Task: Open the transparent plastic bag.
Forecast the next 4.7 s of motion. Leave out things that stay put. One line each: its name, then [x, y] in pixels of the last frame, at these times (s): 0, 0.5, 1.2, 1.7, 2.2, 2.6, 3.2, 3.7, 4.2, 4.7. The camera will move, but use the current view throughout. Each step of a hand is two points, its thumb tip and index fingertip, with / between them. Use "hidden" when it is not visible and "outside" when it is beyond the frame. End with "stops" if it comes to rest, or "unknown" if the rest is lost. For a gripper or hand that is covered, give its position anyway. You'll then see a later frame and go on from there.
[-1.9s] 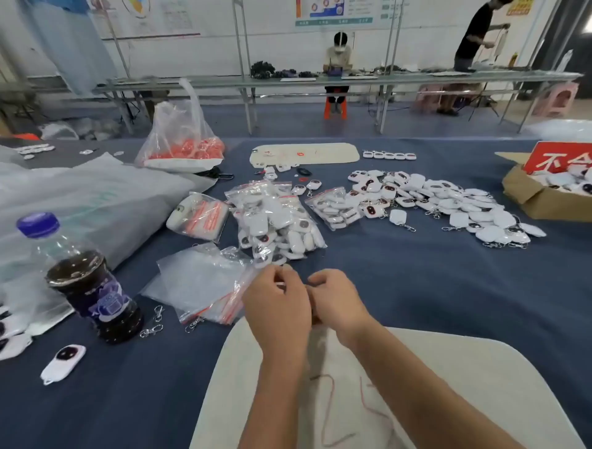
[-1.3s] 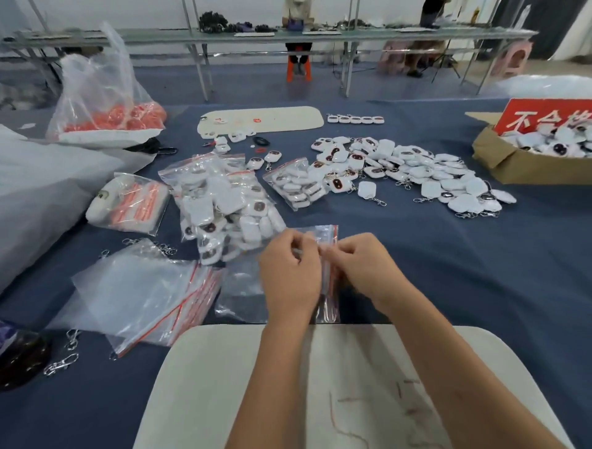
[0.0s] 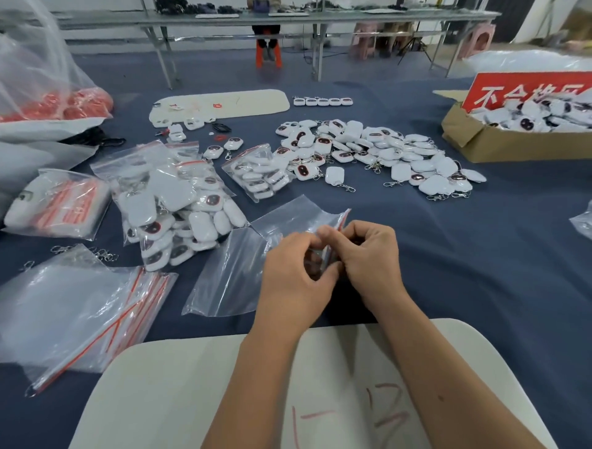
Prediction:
transparent zip bag with red stripe: [298, 230] [310, 237] [302, 232] [299, 233] [303, 231] [299, 234] [300, 234] [298, 231] [298, 231] [301, 235]
left hand: [336, 263]/[327, 250] [313, 247]/[319, 264] [315, 257]/[315, 267] [318, 254]/[317, 264] [321, 242]/[314, 249] [309, 242]/[309, 252] [299, 245]/[305, 261] [303, 255]/[299, 248] [301, 239]/[305, 245] [310, 243]/[308, 258]
right hand: [318, 225]/[336, 253] [320, 230]/[330, 255] [317, 239]/[318, 250] [313, 234]/[315, 250] [319, 239]/[315, 249] [315, 245]/[310, 256] [316, 247]/[315, 257] [309, 244]/[309, 252] [305, 236]/[314, 252] [319, 233]/[323, 255]

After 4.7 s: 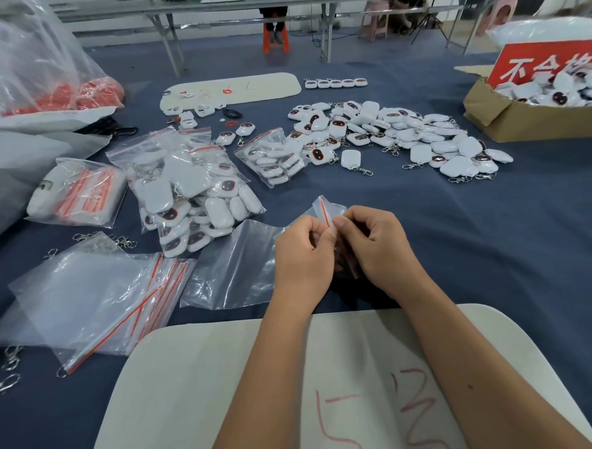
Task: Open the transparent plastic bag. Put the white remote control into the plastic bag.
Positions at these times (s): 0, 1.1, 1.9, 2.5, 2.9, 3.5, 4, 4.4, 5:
transparent zip bag with red stripe: [319, 219] [254, 150] [286, 249] [294, 230] [263, 232] [261, 226] [261, 233] [268, 230] [261, 252]
white keychain remote control: [351, 158] [351, 158] [351, 183] [344, 200] [326, 217] [318, 219] [303, 220] [291, 220] [274, 266]
left hand: [328, 227]/[326, 243] [246, 197]/[246, 194] [359, 243]/[334, 253] [288, 237]/[280, 226] [310, 227]/[301, 235] [303, 216]/[302, 233] [316, 218]/[312, 237] [335, 219]/[330, 236] [327, 219]/[325, 238]
right hand: [337, 218]/[342, 239] [328, 195]/[329, 215] [346, 187]/[357, 176] [338, 210]/[340, 189] [333, 212]/[325, 203] [316, 222]/[318, 212] [316, 221]/[310, 226] [327, 229]/[323, 234] [320, 235]/[320, 255]

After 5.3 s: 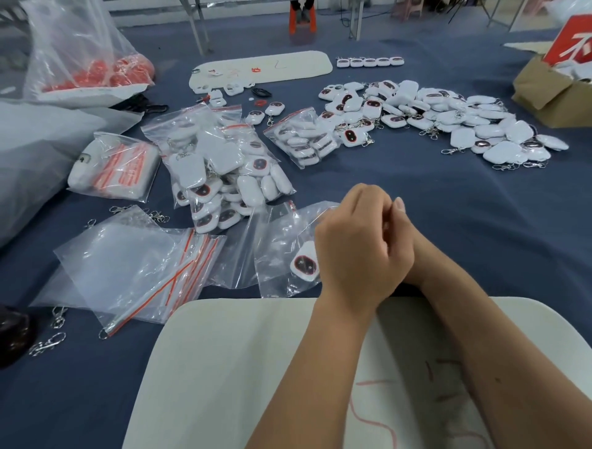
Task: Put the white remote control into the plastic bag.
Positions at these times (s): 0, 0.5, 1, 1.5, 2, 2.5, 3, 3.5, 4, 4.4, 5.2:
transparent zip bag with red stripe: [294, 246] [333, 209] [314, 217] [314, 230] [314, 230] [306, 230] [306, 227] [293, 221] [300, 213] [308, 210] [299, 208]
white keychain remote control: [307, 262] [362, 209] [367, 209] [377, 194] [363, 200] [388, 184] [360, 199] [345, 207] hidden hidden hidden
white keychain remote control: [353, 136] [353, 136] [353, 136] [353, 136] [353, 136] [353, 136] [353, 136] [353, 136] [353, 136] [349, 140] [365, 194]
left hand: [384, 201]/[377, 223] [312, 216]/[310, 214] [289, 229]/[282, 214] [365, 195]/[368, 196] [353, 197]/[354, 208] [360, 215]/[344, 217] [334, 217]/[335, 221] [333, 200]/[333, 208] [322, 190]/[325, 196] [370, 212]/[369, 219] [352, 191]/[358, 196]
right hand: [349, 218]/[357, 227] [394, 199]/[371, 186] [365, 200]/[381, 212] [382, 196]/[375, 187] [364, 208]/[360, 183] [384, 192]/[388, 172] [359, 207]/[361, 193] [348, 224]/[351, 225] [389, 167]/[372, 161] [362, 156]/[343, 135] [366, 190]/[353, 189]

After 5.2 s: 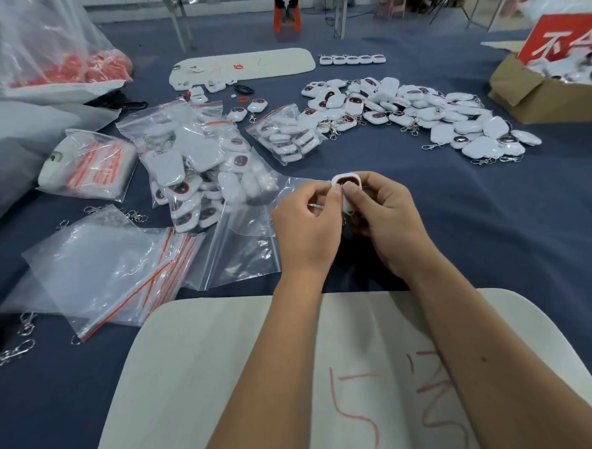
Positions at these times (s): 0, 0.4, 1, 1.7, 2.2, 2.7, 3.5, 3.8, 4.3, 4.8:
transparent zip bag with red stripe: [282, 204] [282, 204] [282, 204] [282, 204] [282, 204] [289, 198] [292, 185] [294, 186] [302, 197] [301, 191]
white keychain remote control: hidden hidden hidden hidden hidden hidden hidden hidden [304, 210] [291, 208]
white keychain remote control: [346, 189] [343, 192] [342, 194] [335, 192] [344, 190] [363, 176] [350, 176] [341, 181] [327, 189] [314, 190]
left hand: [333, 186]/[339, 191] [335, 184]/[337, 193] [336, 186]/[338, 198] [332, 184]/[334, 196] [309, 193]/[315, 191] [340, 209]/[318, 199] [320, 194]/[327, 198] [336, 191]/[339, 193] [258, 209]/[258, 194] [289, 193]/[296, 186]
right hand: [347, 185]/[334, 184] [347, 185]/[333, 187] [347, 187]/[333, 189] [341, 198]/[327, 183] [344, 200]/[334, 181] [361, 186]/[358, 171] [348, 185]/[358, 178] [335, 192]/[343, 185] [344, 194]/[345, 185] [339, 215]/[324, 226]

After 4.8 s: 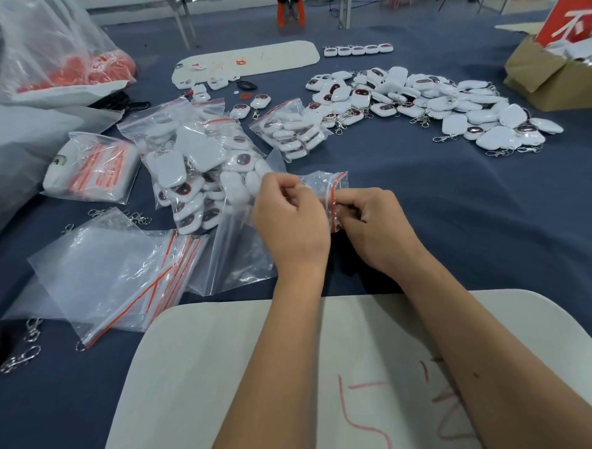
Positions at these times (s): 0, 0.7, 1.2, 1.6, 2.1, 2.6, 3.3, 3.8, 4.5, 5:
transparent zip bag with red stripe: [305, 190] [277, 189] [278, 193] [252, 216] [261, 218] [256, 216] stops
white keychain remote control: [294, 206] [272, 203] [278, 206] [249, 236] [259, 234] stops
white keychain remote control: [319, 188] [284, 182] [289, 185] [261, 205] [285, 205] [277, 199] stops
white keychain remote control: hidden hidden hidden [353, 158] [351, 159] [345, 174] [351, 187] [334, 192] stops
left hand: [294, 192]/[300, 184] [336, 210]/[335, 197] [371, 210]/[342, 182] [351, 228]/[305, 192] [341, 207]/[338, 227] [360, 230]/[351, 237] [332, 206]/[335, 200] [325, 191]/[331, 191] stops
right hand: [346, 213]/[330, 225] [348, 146]/[330, 107] [347, 134]/[354, 130] [360, 162]/[366, 152] [358, 175]/[374, 142] [363, 175]/[348, 160] [351, 187]/[351, 171] [343, 197]/[335, 180] stops

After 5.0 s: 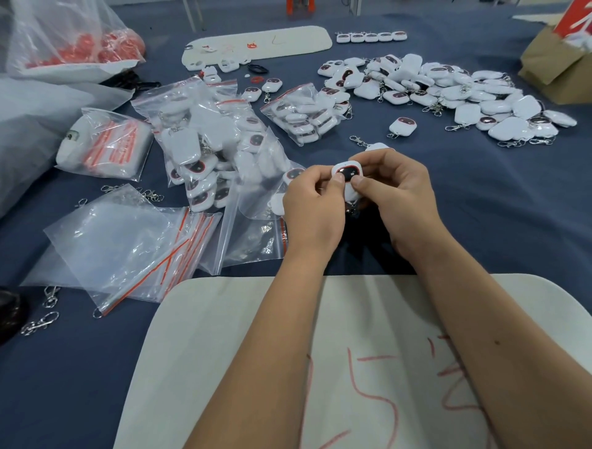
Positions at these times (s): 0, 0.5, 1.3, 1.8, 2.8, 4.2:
transparent zip bag with red stripe: [277, 188] [277, 188] [277, 188] [277, 188] [277, 188] [289, 187]
white keychain remote control: [348, 179] [347, 179] [346, 181] [347, 180] [352, 178] [374, 154]
left hand: [336, 175]/[343, 176] [337, 177]/[343, 175] [336, 179]/[342, 180] [338, 179]/[342, 179] [343, 177]/[347, 171] [333, 196]/[323, 189]
right hand: [355, 182]/[350, 167] [356, 181]/[350, 168] [355, 181]/[349, 171] [357, 179]/[350, 171] [360, 173]/[355, 169] [375, 161]/[375, 157]

